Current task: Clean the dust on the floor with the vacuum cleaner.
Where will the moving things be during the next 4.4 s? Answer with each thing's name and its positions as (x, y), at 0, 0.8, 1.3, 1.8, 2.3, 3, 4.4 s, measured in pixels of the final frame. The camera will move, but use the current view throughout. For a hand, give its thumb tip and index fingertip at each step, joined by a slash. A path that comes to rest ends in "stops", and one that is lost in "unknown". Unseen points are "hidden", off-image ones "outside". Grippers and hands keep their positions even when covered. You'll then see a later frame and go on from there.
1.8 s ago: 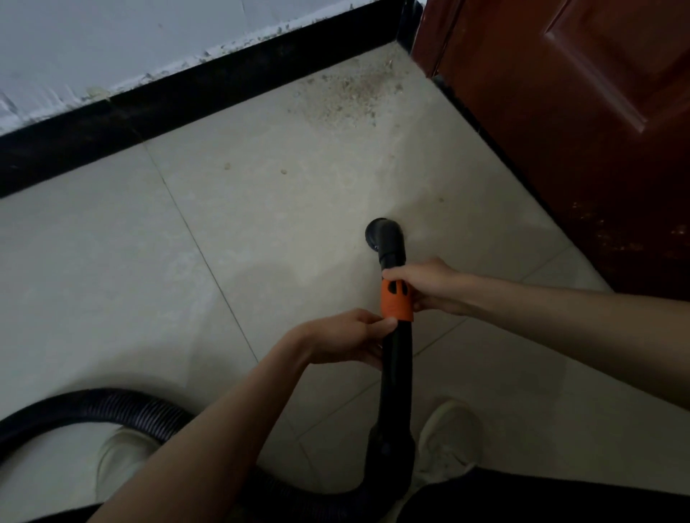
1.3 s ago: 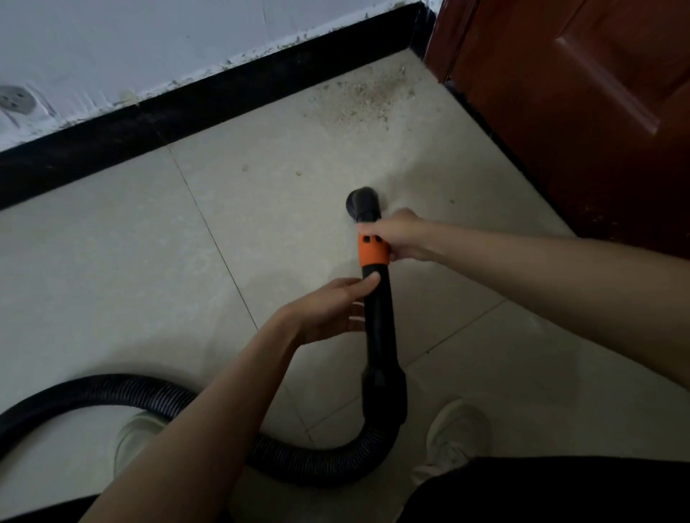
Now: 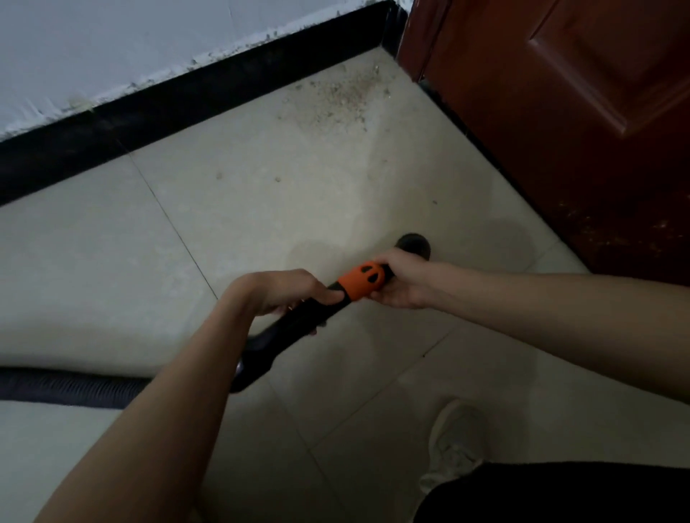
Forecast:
black vacuum hose with orange-collared handle and brush nozzle: (291, 328) (311, 191) (347, 121) (349, 142) (336, 137) (343, 126) (369, 142)
left hand: (342, 297)/(330, 314) (313, 85)/(321, 129) (361, 28)/(347, 54) (355, 60)/(345, 83) (316, 50)/(324, 90) (291, 79)/(318, 106) (339, 83)/(352, 117)
right hand: (368, 267)/(369, 272) (312, 187)/(302, 201) (330, 140)/(335, 148) (327, 154)/(342, 160) (318, 138)/(339, 158) (334, 134)/(358, 140) (360, 144)/(377, 155)

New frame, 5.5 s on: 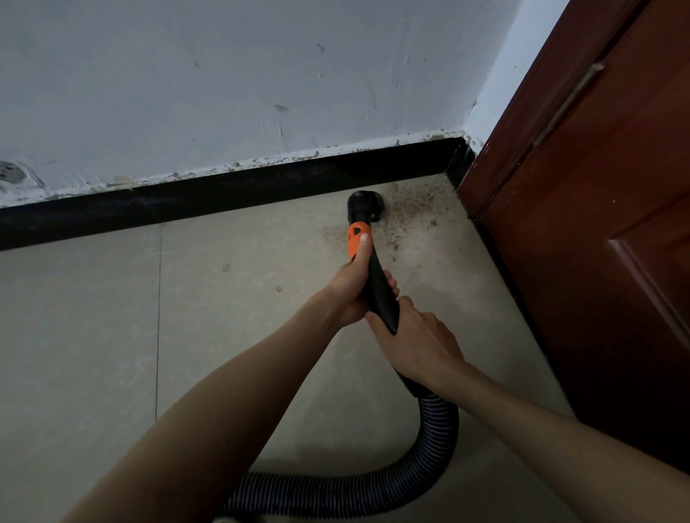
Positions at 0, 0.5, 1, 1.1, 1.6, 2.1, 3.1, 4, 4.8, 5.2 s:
black vacuum hose with orange-collared handle and brush nozzle: (384, 306) (335, 306) (316, 329) (336, 327) (404, 321) (368, 321) (412, 340) (373, 372) (390, 367) (404, 394)
left hand: (373, 235)/(389, 272) (307, 241)/(327, 271) (277, 264)/(298, 289) (302, 261)/(321, 287) (391, 247)/(397, 274) (344, 252)/(359, 282) (410, 266)/(412, 296) (358, 298)/(360, 320) (374, 292)/(373, 317) (394, 315)/(392, 340)
right hand: (366, 310)/(392, 317) (316, 316)/(339, 320) (294, 338)/(324, 340) (316, 332)/(343, 344) (387, 318)/(404, 335) (351, 321)/(371, 340) (395, 339)/(406, 357) (354, 378)/(375, 401) (369, 369)/(390, 396) (386, 400)/(404, 430)

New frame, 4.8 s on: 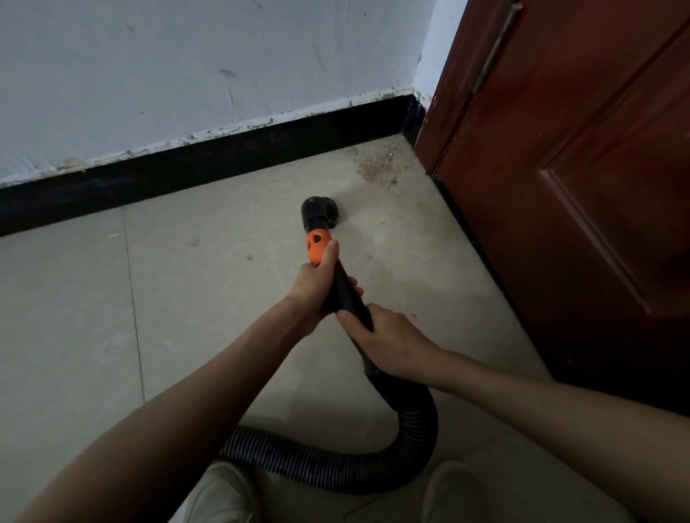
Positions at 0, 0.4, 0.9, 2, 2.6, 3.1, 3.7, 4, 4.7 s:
black vacuum hose with orange-collared handle and brush nozzle: (356, 308) (370, 329) (414, 316) (404, 406) (427, 466) (429, 455) (414, 312) (410, 290) (397, 260)
left hand: (335, 242)/(339, 267) (356, 261)/(357, 286) (416, 244)/(410, 271) (408, 316)/(407, 338) (450, 380)/(442, 398) (445, 368)/(438, 387) (430, 243)/(428, 263) (427, 226)/(426, 246) (409, 202)/(404, 225)
right hand: (335, 309)/(358, 333) (352, 332)/(372, 360) (400, 306)/(404, 337) (388, 412)/(390, 436) (416, 318)/(422, 323) (410, 311)/(412, 314) (435, 284)/(422, 314) (405, 284)/(400, 306) (394, 247)/(385, 276)

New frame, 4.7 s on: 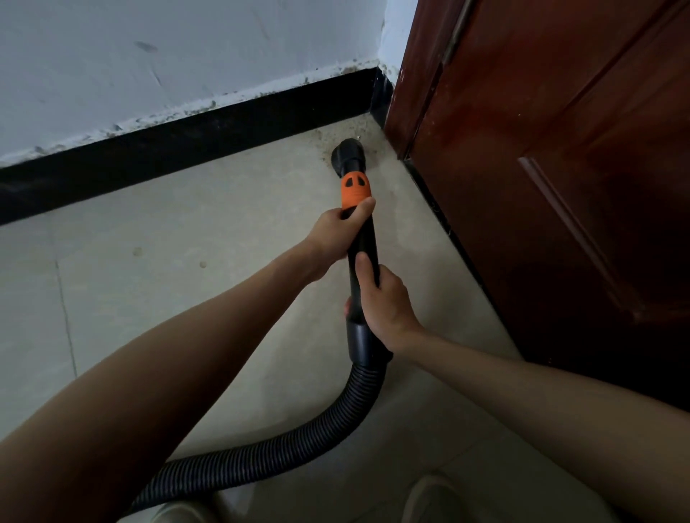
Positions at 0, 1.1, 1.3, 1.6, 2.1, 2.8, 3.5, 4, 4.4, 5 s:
black vacuum hose with orange-collared handle and brush nozzle: (363, 264) (330, 239) (344, 234) (360, 224) (376, 210) (394, 229) (406, 237) (380, 231) (350, 227) (399, 258)
left hand: (374, 197)/(370, 223) (295, 187)/(302, 207) (316, 180)/(320, 200) (340, 167)/(340, 189) (368, 148)/(364, 172) (390, 162)/(374, 182) (419, 173)/(402, 186) (388, 165)/(370, 175) (362, 162)/(345, 169) (400, 200)/(384, 214)
right hand: (358, 251)/(351, 283) (318, 246)/(346, 250) (333, 240)/(359, 247) (348, 229)/(374, 239) (364, 211)/(385, 226) (383, 227)/(394, 250) (408, 221)/(390, 257) (382, 212)/(366, 246) (351, 206)/(336, 240) (396, 250)/(389, 291)

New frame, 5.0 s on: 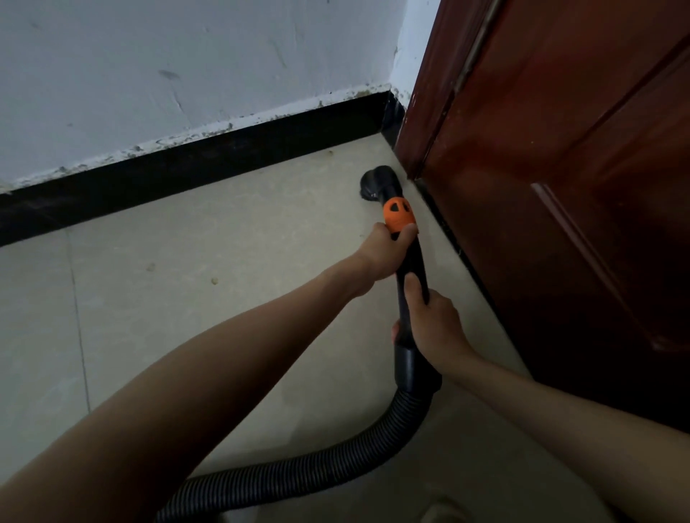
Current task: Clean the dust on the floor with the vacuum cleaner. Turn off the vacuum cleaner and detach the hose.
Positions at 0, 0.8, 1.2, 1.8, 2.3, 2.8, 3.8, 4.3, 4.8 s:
black vacuum hose with orange-collared handle and brush nozzle: (411, 280) (358, 272) hidden hidden hidden hidden hidden hidden hidden
left hand: (412, 222)/(395, 235) (344, 175)/(343, 194) unknown
right hand: (408, 273)/(400, 314) (343, 251)/(339, 291) unknown

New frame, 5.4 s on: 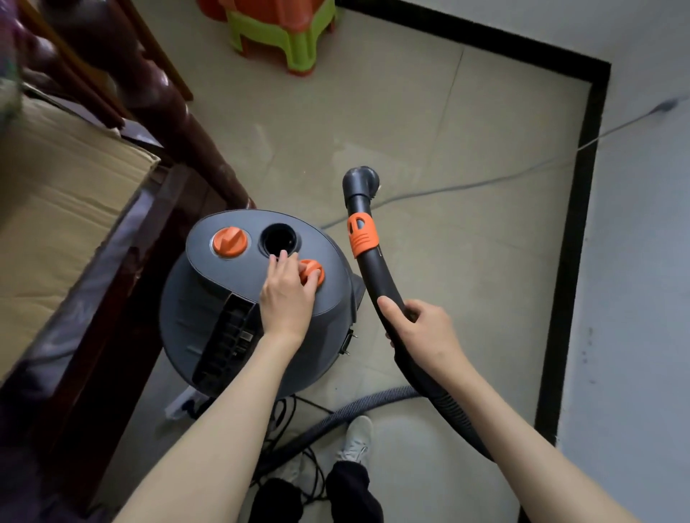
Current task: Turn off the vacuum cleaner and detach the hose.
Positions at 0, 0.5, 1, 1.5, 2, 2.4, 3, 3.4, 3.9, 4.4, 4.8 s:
black vacuum hose with orange-collared handle and brush nozzle: (399, 329) (394, 337) (367, 369) (317, 428) outside hidden outside (224, 446) (217, 497) (230, 479) (228, 449)
black power cord: (296, 448) (296, 448) (296, 448) (296, 448) (296, 448) (296, 448) (296, 448) (296, 448) (296, 448) (236, 495) (232, 498)
left hand: (313, 271)/(293, 253) (311, 269)/(295, 256) (315, 326)/(330, 258) (215, 435)/(206, 357) outside unknown
right hand: (377, 294)/(400, 328) (372, 305)/(395, 340) (328, 330)/(352, 362) (363, 493)/(404, 405) outside outside outside/(289, 496) (240, 487)/(272, 449) (219, 482)/(239, 502) (237, 432)/(226, 424) (240, 441)/(233, 440)

